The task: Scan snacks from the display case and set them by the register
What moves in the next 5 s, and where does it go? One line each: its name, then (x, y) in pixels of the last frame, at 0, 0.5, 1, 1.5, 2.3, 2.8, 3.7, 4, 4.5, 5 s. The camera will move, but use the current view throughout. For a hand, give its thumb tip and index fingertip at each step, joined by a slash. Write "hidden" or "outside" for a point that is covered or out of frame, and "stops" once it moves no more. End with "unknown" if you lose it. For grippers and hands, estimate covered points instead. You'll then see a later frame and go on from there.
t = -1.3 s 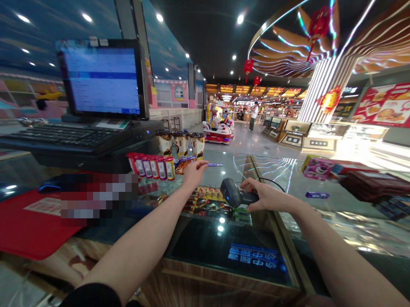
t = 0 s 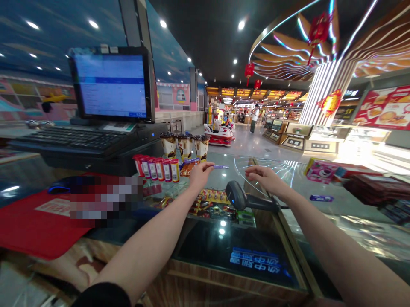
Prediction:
purple candy stick: (219, 167) (221, 165) (213, 162) (202, 161) (195, 163) (192, 162) (192, 161) (192, 161) (191, 160) (190, 157)
left hand: (213, 167)/(215, 166) (213, 166)/(215, 164) (206, 164)/(208, 160) (197, 166)/(197, 155) (192, 169)/(189, 158) (193, 171)/(190, 159) (195, 171)/(199, 162) (196, 172)/(199, 162) (198, 170)/(199, 162) (205, 165)/(208, 160)
right hand: (249, 176)/(244, 174) (231, 167)/(229, 164) (221, 165)/(220, 162) (211, 163)/(209, 161) (202, 164)/(201, 162) (198, 164)/(196, 163) (225, 162)/(219, 163) (243, 167)/(237, 168) (287, 174)/(282, 174) (319, 179)/(313, 177)

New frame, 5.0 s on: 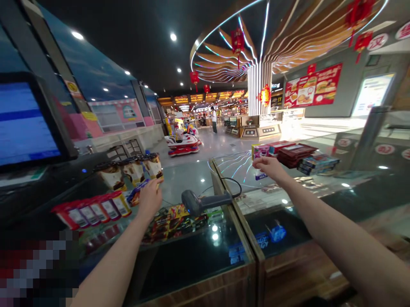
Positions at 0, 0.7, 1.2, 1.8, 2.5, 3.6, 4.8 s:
purple candy stick: (261, 177) (261, 177) (261, 177) (263, 173) (248, 168) (191, 174) (177, 188)
left hand: (159, 189)/(163, 181) (201, 169)/(206, 167) (240, 173)/(245, 171) (257, 177)/(255, 179) (241, 168)/(241, 168) (186, 180)/(185, 178) (174, 192)/(172, 189)
right hand: (256, 165)/(253, 165) (267, 166)/(261, 165) (270, 167)/(264, 165) (272, 171)/(268, 171) (257, 170)/(252, 168) (203, 179)/(197, 172) (210, 215)/(202, 198)

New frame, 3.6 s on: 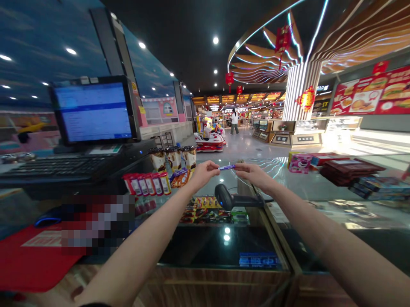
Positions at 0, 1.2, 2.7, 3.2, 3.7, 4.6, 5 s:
purple candy stick: (227, 167) (211, 178) (209, 178) (209, 179) (209, 177) (200, 174) (196, 172)
left hand: (221, 172)/(219, 169) (208, 181)/(205, 177) (206, 181)/(203, 177) (205, 180)/(203, 176) (205, 179)/(202, 176) (194, 176)/(195, 171) (189, 181)/(194, 170)
right hand: (237, 174)/(231, 167) (240, 208)/(233, 192) (239, 204)/(230, 192) (240, 211)/(233, 196) (234, 185)/(231, 184) (209, 177)/(208, 175) (204, 174)/(204, 173)

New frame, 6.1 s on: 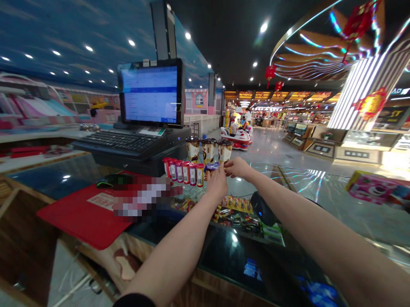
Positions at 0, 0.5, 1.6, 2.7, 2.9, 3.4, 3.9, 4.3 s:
left hand: (221, 178)/(224, 163) (223, 177)/(221, 163) (228, 179)/(240, 173) (249, 172)/(250, 170) (256, 168)/(255, 167) (307, 173)/(308, 173) (357, 195)/(363, 196) (388, 210)/(404, 209)
right hand: (225, 172)/(222, 171) (248, 171)/(244, 168) (333, 194)/(326, 191) (357, 200)/(350, 196) (355, 199)/(347, 195) (361, 199)/(352, 196) (398, 211)/(387, 205) outside

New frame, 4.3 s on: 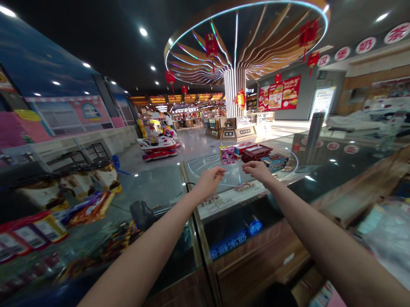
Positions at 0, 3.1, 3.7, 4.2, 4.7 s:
flat blue snack box: (275, 158) (206, 168) (199, 168) (188, 168) (164, 177)
stack of blue snack boxes: (275, 164) (203, 175) (192, 177) (177, 185) (177, 185)
right hand: (245, 170)/(242, 168) (214, 167)/(216, 168) (209, 167)/(212, 168) (196, 164)/(198, 168) (175, 172)/(175, 176)

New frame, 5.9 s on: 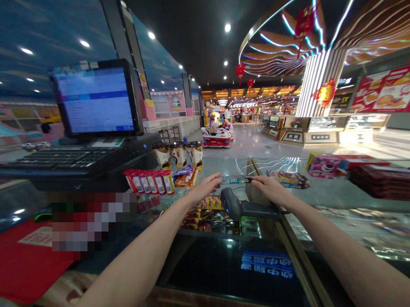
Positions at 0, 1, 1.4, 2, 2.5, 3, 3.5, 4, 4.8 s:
handheld barcode scanner: (235, 206) (235, 204) (235, 204) (236, 197) (236, 198) (236, 206) stops
flat blue snack box: (234, 180) (227, 176) (225, 176) (226, 177) (226, 177) (226, 177) (226, 176) (227, 175) (227, 171)
left hand: (222, 179)/(222, 174) (216, 179)/(214, 174) (214, 179)/(213, 174) (215, 180)/(213, 173) (214, 180)/(214, 173) (215, 180)/(213, 173) (215, 180)/(213, 173) (215, 180)/(215, 172) (215, 177)/(215, 168)
right hand: (252, 181)/(246, 181) (248, 216)/(242, 192) (250, 222)/(245, 204) (252, 212)/(246, 195) (251, 213)/(246, 198) (251, 222)/(241, 197) (253, 228)/(241, 201) (251, 183)/(247, 178) (243, 169)/(243, 169)

